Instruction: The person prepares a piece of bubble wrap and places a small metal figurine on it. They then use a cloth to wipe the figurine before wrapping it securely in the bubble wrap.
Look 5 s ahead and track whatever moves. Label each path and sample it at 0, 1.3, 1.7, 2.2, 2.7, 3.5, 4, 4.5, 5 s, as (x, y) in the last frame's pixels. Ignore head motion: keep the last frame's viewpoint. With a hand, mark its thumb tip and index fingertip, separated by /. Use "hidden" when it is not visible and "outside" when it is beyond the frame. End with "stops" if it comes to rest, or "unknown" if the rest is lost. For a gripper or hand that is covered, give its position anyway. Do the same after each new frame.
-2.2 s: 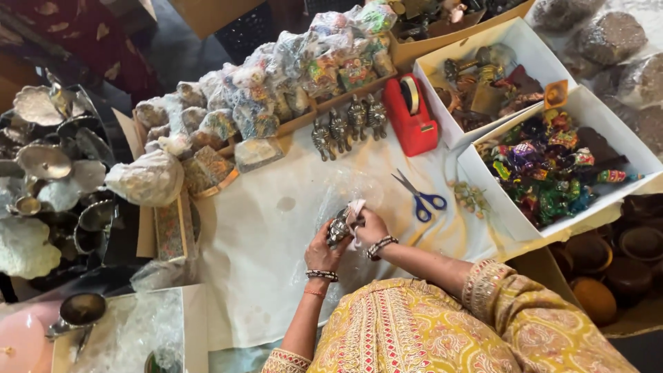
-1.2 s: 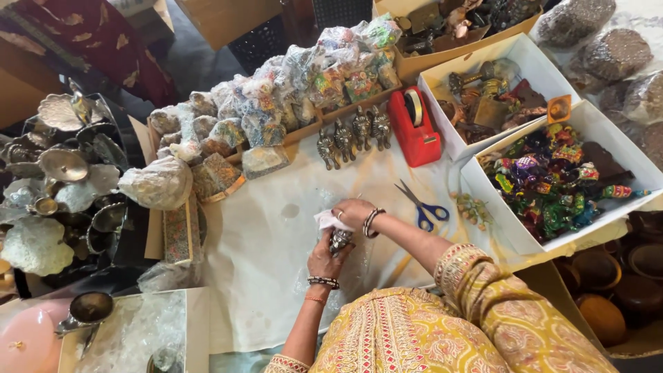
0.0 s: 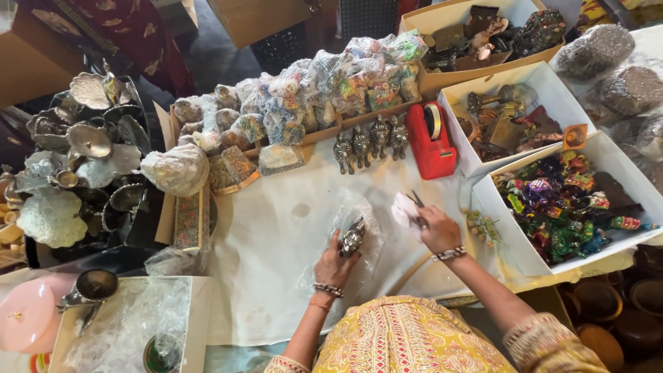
small metal animal figurine: (352, 238) (353, 239) (353, 239) (353, 239) (353, 239) (350, 241) (356, 233) (358, 223) (358, 228)
pale pink cloth: (405, 211) (427, 253) (438, 245) (467, 265) stops
clear bubble wrap sheet: (345, 236) (345, 236) (345, 236) (348, 240) (366, 233) (348, 259) (355, 257) (346, 252) (343, 248)
left hand: (358, 254)/(340, 231) (361, 285)/(335, 251) (360, 286)/(333, 252) (371, 285)/(352, 258) (374, 285)/(348, 258) (393, 294)/(386, 277) (381, 287)/(378, 268) (361, 276)/(367, 266) (369, 269)/(358, 247)
right hand: (422, 223)/(416, 211) (438, 252)/(443, 245) (447, 253)/(447, 241) (382, 260)/(373, 248) (406, 220)/(404, 213) (367, 253)/(351, 227) (364, 247)/(353, 221) (363, 235)/(358, 209) (365, 239)/(355, 214)

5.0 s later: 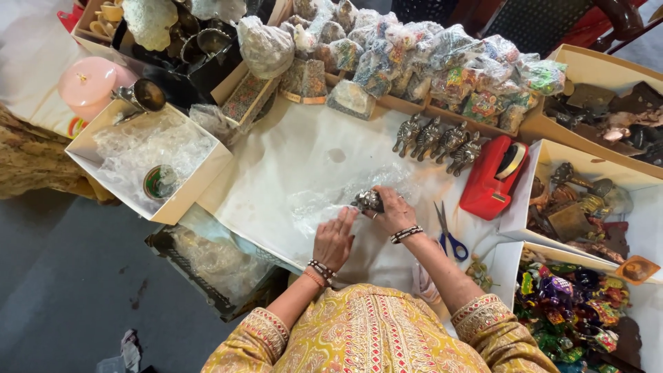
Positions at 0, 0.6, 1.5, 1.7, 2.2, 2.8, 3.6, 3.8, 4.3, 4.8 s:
small metal animal figurine: (369, 201) (369, 205) (367, 205) (365, 207) (363, 210) (360, 211) (362, 208) (362, 208) (362, 208) (368, 205)
clear bubble wrap sheet: (345, 205) (344, 214) (346, 213) (346, 212) (348, 218) (353, 228) (350, 229) (355, 229) (363, 204) (366, 200)
left hand: (352, 237)/(357, 213) (356, 254)/(353, 253) (352, 252)/(363, 238) (351, 253)/(364, 238) (367, 253)/(375, 243) (337, 209)/(331, 205) (300, 241)/(315, 230) (322, 271)/(342, 247) (339, 191)/(339, 197) (351, 208)/(358, 200)
right hand: (368, 213)/(375, 187) (366, 217)/(373, 191) (363, 209)/(373, 190) (362, 204)/(371, 196) (358, 206)/(371, 195) (358, 229)/(369, 199) (395, 247)/(377, 233) (380, 261)/(368, 242) (385, 211)/(384, 213) (383, 207)/(383, 213)

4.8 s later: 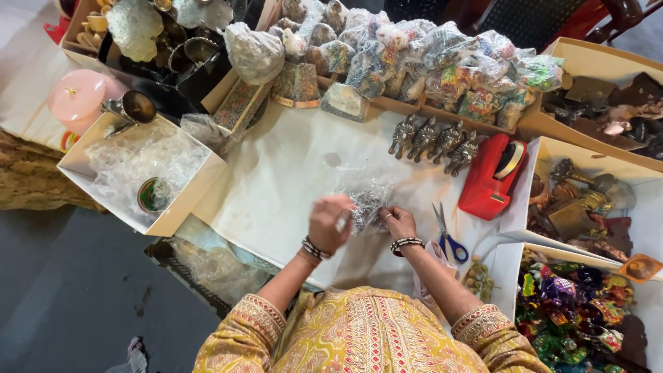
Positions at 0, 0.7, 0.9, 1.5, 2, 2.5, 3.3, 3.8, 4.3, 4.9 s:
clear bubble wrap sheet: (364, 203) (368, 193) (362, 196) (362, 204) (364, 205) (363, 209) (363, 208) (360, 206) (353, 215) (367, 213)
left hand: (347, 213)/(354, 205) (369, 204)/(372, 196) (348, 179)/(347, 165) (372, 180)/(367, 175) (362, 219)/(363, 216) (367, 236)/(366, 229) (364, 232)/(374, 217) (361, 237)/(363, 233) (335, 243)/(324, 219) (357, 218)/(357, 214)
right hand: (381, 209)/(381, 215) (367, 219)/(368, 208) (364, 225)/(365, 207) (369, 225)/(366, 207) (375, 225)/(376, 212) (395, 211)/(397, 194) (396, 234)/(387, 227) (376, 220)/(368, 204) (375, 220)/(368, 205) (375, 225)/(364, 208)

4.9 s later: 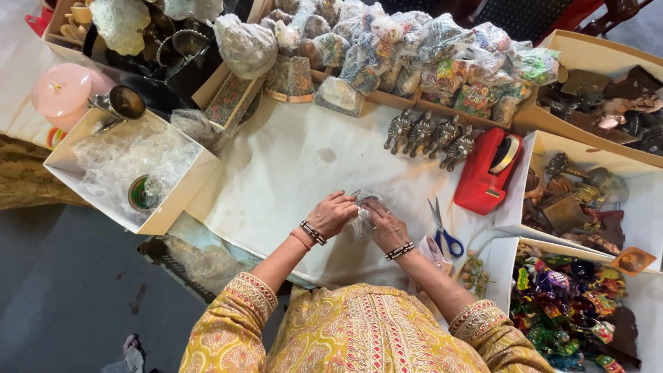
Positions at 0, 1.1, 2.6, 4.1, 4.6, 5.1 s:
left hand: (354, 215)/(354, 210) (356, 201)/(353, 188) (357, 207)/(359, 203) (359, 209)/(356, 208) stops
right hand: (373, 221)/(362, 204) (377, 223)/(364, 213) (375, 221)/(365, 211) (376, 215)/(368, 207) (399, 213)/(396, 213) (388, 209)/(393, 199)

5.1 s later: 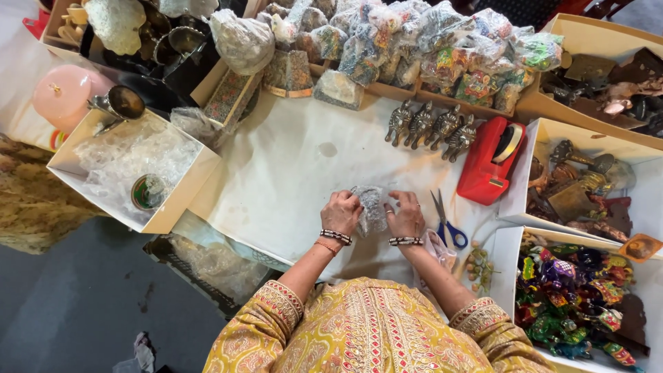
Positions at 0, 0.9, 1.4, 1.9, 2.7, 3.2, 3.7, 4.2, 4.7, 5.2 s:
clear bubble wrap sheet: (371, 207) (358, 208) (355, 209) (359, 207) (362, 209) (363, 209) (360, 207) (359, 212) (355, 212) (361, 210)
left hand: (361, 207)/(356, 207) (360, 211)/(350, 187) (334, 211)/(326, 194) (354, 217)/(350, 203) (353, 205)/(351, 199) (357, 205)/(350, 204) (364, 214)/(350, 196) (344, 197)/(342, 187) (340, 210)/(326, 215) (354, 200)/(349, 203)
right hand: (387, 205)/(392, 195) (363, 220)/(364, 203) (365, 220)/(363, 207) (366, 220)/(364, 208) (365, 221)/(370, 204) (365, 220)/(373, 204) (365, 219)/(372, 199) (373, 219)/(371, 206) stops

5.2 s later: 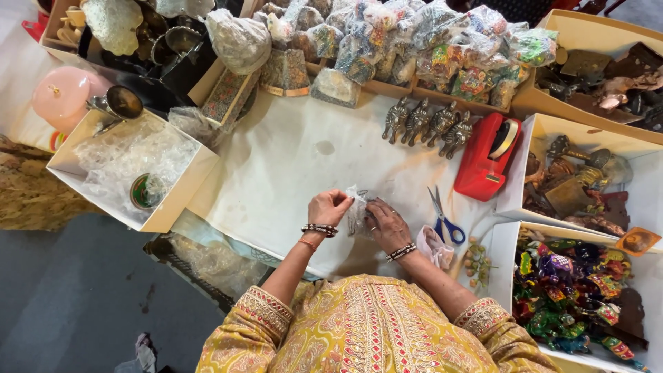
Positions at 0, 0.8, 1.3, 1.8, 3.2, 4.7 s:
small metal animal figurine: (362, 210) (364, 209) (363, 209) (352, 214) (345, 213) (352, 215)
clear bubble wrap sheet: (358, 208) (361, 206) (364, 207) (354, 213) (345, 212) (357, 218)
left hand: (352, 199)/(347, 201) (350, 214)/(352, 206) (350, 202)/(351, 192) (345, 205)/(345, 206) (328, 211)/(326, 211) (337, 211)/(336, 210)
right hand: (370, 219)/(368, 205) (368, 219)/(372, 214) (369, 226)/(358, 218) (358, 230)/(349, 211) (348, 226)/(346, 211) (372, 220)/(385, 223)

